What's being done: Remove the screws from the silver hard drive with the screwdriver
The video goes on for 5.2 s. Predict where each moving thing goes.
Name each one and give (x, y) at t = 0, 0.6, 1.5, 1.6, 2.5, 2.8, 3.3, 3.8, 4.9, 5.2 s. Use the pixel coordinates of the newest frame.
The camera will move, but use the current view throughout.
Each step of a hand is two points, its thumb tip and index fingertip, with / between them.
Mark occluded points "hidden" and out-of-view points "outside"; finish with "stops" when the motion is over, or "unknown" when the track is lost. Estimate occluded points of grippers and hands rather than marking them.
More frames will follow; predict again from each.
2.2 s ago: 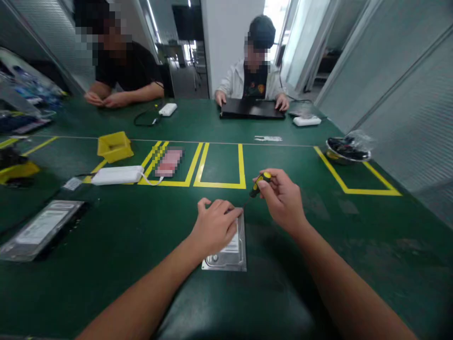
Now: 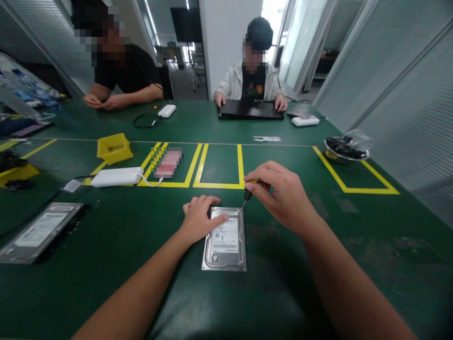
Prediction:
right hand: (249, 185)/(245, 183) (250, 185)/(246, 184) (252, 183)/(248, 177) (254, 184)/(247, 179) (254, 185)/(246, 182) (252, 185)/(249, 182) (253, 188)/(246, 185) (252, 187)/(250, 189) (252, 192)/(249, 195) (252, 192)/(249, 194)

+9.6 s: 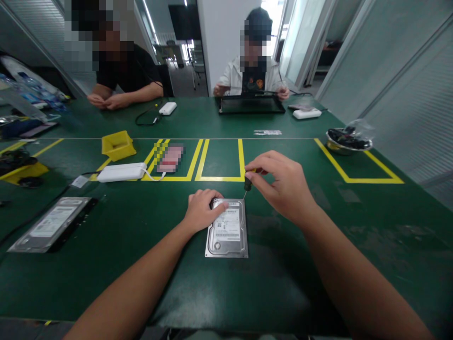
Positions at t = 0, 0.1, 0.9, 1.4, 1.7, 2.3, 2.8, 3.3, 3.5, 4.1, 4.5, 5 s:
left hand: (227, 203)/(222, 201) (227, 201)/(222, 202) (227, 202)/(221, 202) (227, 203)/(221, 202) (227, 203)/(221, 203) (214, 196)/(221, 202) stops
right hand: (249, 173)/(246, 172) (250, 173)/(245, 172) (248, 176)/(243, 177) (246, 178)/(241, 179) (247, 179)/(243, 179) (248, 180)/(246, 182) (251, 179)/(248, 180) (250, 179)/(247, 181) (248, 181)/(245, 183) (249, 178)/(245, 175) stops

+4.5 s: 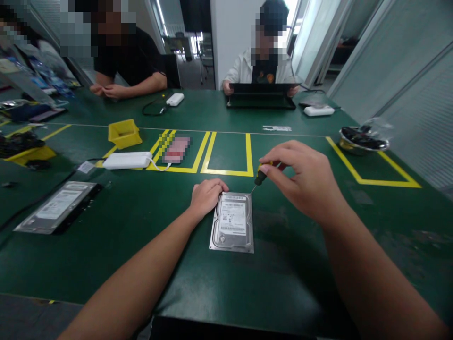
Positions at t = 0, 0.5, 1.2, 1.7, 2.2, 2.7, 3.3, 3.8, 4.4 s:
right hand: (264, 167)/(261, 165) (264, 167)/(260, 164) (273, 166)/(260, 165) (269, 168)/(261, 165) (267, 167)/(258, 164) (269, 167)/(258, 161) (265, 169)/(257, 154) (270, 166)/(259, 160) (264, 170)/(254, 155)

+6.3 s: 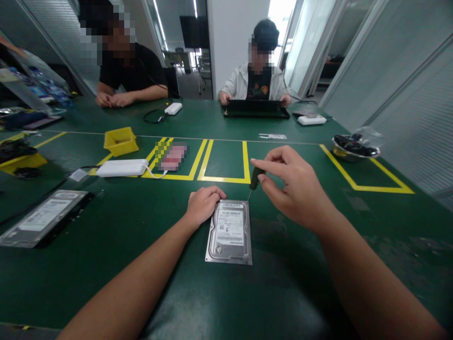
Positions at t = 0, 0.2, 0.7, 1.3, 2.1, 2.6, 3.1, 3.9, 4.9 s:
black and yellow screwdriver: (255, 180) (256, 180) (255, 181) (256, 183) (254, 179) (254, 179) (254, 180) (255, 180) (289, 202)
right hand: (262, 175)/(251, 163) (267, 173)/(251, 164) (258, 172)/(257, 167) (255, 173)/(261, 170) (264, 172)/(255, 165) (264, 171)/(255, 163) (262, 173)/(251, 163) (258, 175)/(250, 164) (290, 206)/(294, 206)

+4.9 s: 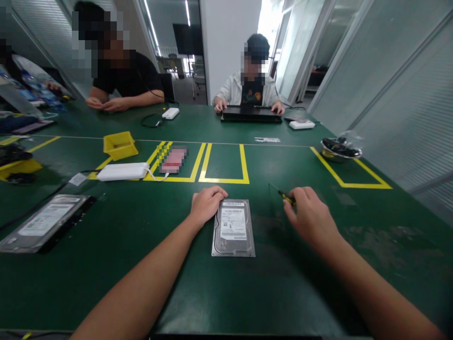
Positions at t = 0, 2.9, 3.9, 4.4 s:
left hand: (220, 194)/(226, 197) (236, 220)/(233, 199) stops

